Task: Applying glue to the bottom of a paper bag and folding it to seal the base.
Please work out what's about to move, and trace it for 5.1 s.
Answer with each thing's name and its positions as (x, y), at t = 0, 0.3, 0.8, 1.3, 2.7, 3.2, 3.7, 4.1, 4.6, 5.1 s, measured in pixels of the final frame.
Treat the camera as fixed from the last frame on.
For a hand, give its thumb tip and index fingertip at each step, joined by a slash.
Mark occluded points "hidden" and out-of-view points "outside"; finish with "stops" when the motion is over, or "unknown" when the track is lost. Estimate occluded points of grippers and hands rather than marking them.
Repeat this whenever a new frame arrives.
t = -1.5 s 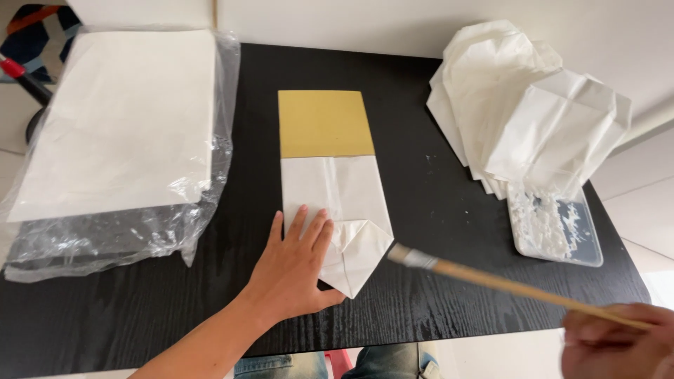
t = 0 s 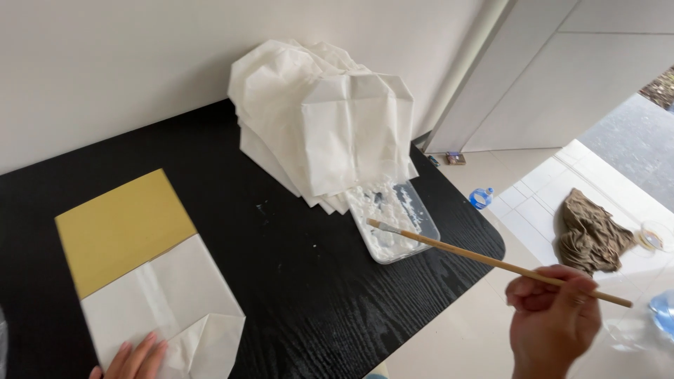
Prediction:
wooden glue brush: (500, 263) (425, 291) (353, 334) (356, 324) (334, 333) (316, 327) (325, 317) (343, 312) (342, 310) (317, 311)
white paper bag: (165, 321) (175, 325) (167, 336) stops
left hand: (155, 368)/(162, 343) outside/(166, 344) outside/(160, 349) outside/(160, 349) outside/(158, 349) outside/(158, 350) outside/(160, 351) outside/(158, 351) outside/(178, 349) outside/(178, 348)
right hand: (594, 279)/(540, 273) (514, 276)/(478, 289) (402, 306)/(394, 316) (408, 309)/(399, 317) (384, 301)/(373, 328) (365, 296)/(352, 317) (371, 285)/(357, 304) (385, 281)/(373, 297) (384, 277)/(373, 298) (356, 251)/(343, 286)

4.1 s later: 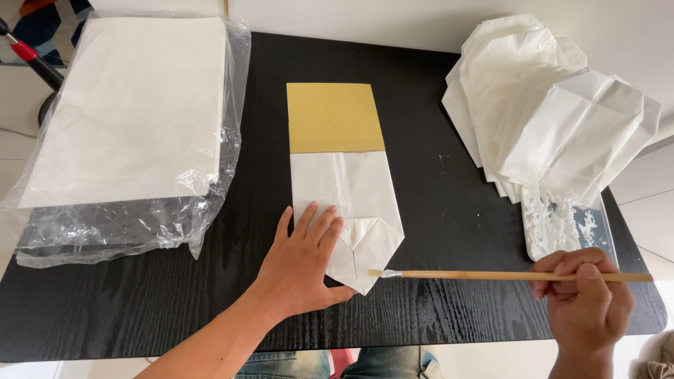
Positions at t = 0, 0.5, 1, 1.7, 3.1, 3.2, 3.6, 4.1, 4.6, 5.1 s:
wooden glue brush: (511, 276) (513, 274) (489, 262) (494, 250) (497, 246) (499, 246) (493, 251) (493, 249) (525, 251) (514, 330)
left hand: (355, 292)/(339, 220) (356, 292)/(354, 227) stops
right hand: (580, 271)/(558, 278) (582, 268)/(561, 279) (565, 232)/(536, 254) (568, 220)/(541, 241) (569, 208)/(540, 235) (571, 209)/(541, 234) (568, 209)/(539, 236) (565, 211)/(538, 236) (602, 229)/(563, 246) (565, 364)/(550, 349)

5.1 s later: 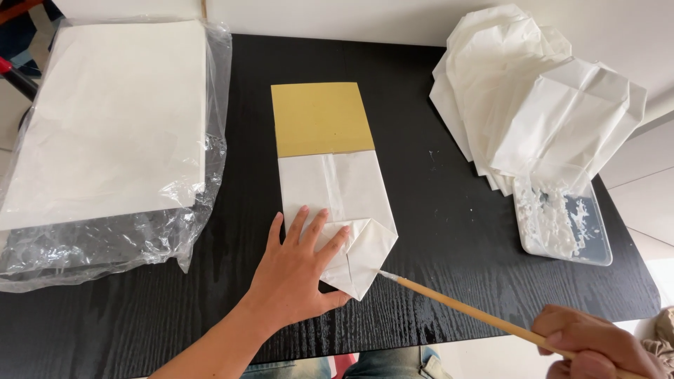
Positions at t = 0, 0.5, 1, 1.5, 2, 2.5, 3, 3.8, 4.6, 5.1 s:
wooden glue brush: (511, 328) (500, 340) (496, 344) (498, 342) (509, 337) (513, 337) (517, 335) (509, 313) (474, 264) (493, 258)
right hand: (563, 360)/(548, 346) (573, 377)/(563, 370) (541, 372)/outside (538, 376)/(545, 376) (560, 367)/(545, 358) (563, 364)/(560, 373) (577, 360)/(572, 371) (587, 312)/(558, 337) (554, 245)/(527, 266) (567, 240)/(547, 254)

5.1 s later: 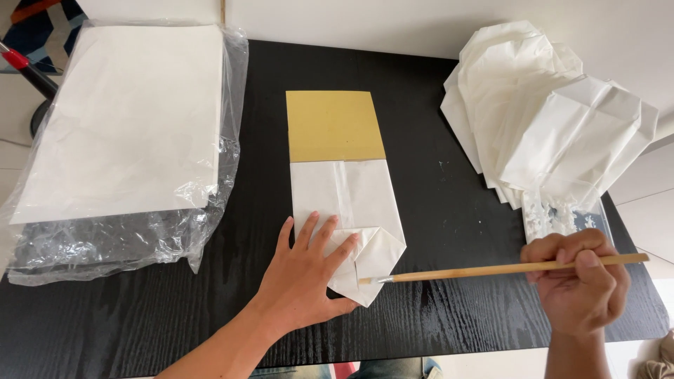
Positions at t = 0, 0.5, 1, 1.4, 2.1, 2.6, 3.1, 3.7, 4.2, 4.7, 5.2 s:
wooden glue brush: (503, 270) (468, 270) (458, 267) (496, 268) (471, 268) (522, 267) (469, 267) (534, 270) (482, 271) (489, 266) (515, 271)
right hand: (579, 254)/(559, 268) (542, 251)/(521, 261) (530, 248)/(512, 256) (567, 252)/(547, 262) (542, 248)/(524, 256) (595, 252)/(573, 258) (540, 244)/(523, 252) (609, 256)/(592, 260) (552, 248)/(536, 257) (561, 244)/(548, 258) (586, 252)/(573, 261)

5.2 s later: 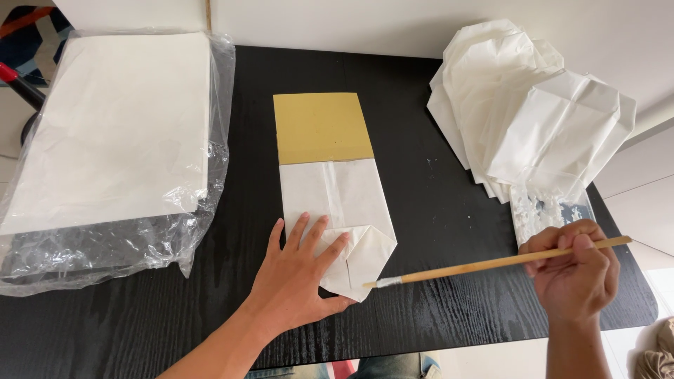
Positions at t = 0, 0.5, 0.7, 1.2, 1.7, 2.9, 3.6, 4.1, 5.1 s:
wooden glue brush: (497, 262) (509, 280) (604, 272) (593, 284) (583, 259) stops
white paper bag: (337, 222) (338, 222) (337, 222) (337, 224) (335, 221) (332, 220) (328, 215) (329, 236) (318, 290)
yellow cardboard template: (322, 127) (322, 127) (322, 127) (322, 127) (322, 127) (322, 127) (322, 127) (322, 127) (340, 179)
left hand: (353, 303)/(344, 235) (353, 301)/(344, 236) (353, 299)/(344, 238) (350, 296)/(339, 233) (348, 282)/(334, 226) (327, 282)/(315, 233) (332, 252)/(326, 237) (342, 322)/(332, 268) (356, 318)/(294, 267)
right hand: (570, 243)/(558, 252) (590, 270)/(583, 281) outside/(655, 330) (628, 311)/(613, 296) unknown

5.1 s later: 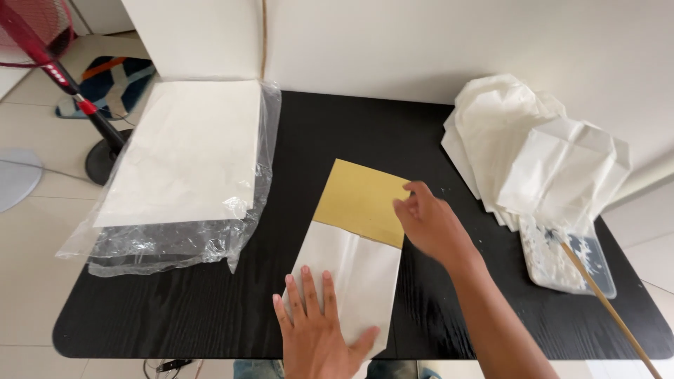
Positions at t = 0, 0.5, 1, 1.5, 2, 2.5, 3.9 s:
white paper bag: (342, 295) (350, 281) (365, 292) (348, 297) (326, 285) (371, 221) (363, 186)
yellow cardboard template: (363, 203) (366, 197) (358, 235) (372, 242) (370, 237) (410, 177) (426, 155)
left hand: (376, 325)/(323, 271) (389, 326)/(331, 253) (374, 285)/(280, 238) (364, 271)/(326, 213) (367, 237)/(321, 181) (357, 194)/(357, 194) (371, 217)/(368, 217)
right hand: (397, 205)/(402, 193) (376, 152)/(389, 155) (361, 217)/(367, 194) (347, 190)/(370, 172) (369, 158)/(394, 179) (473, 99)/(491, 138) (508, 89)/(513, 133)

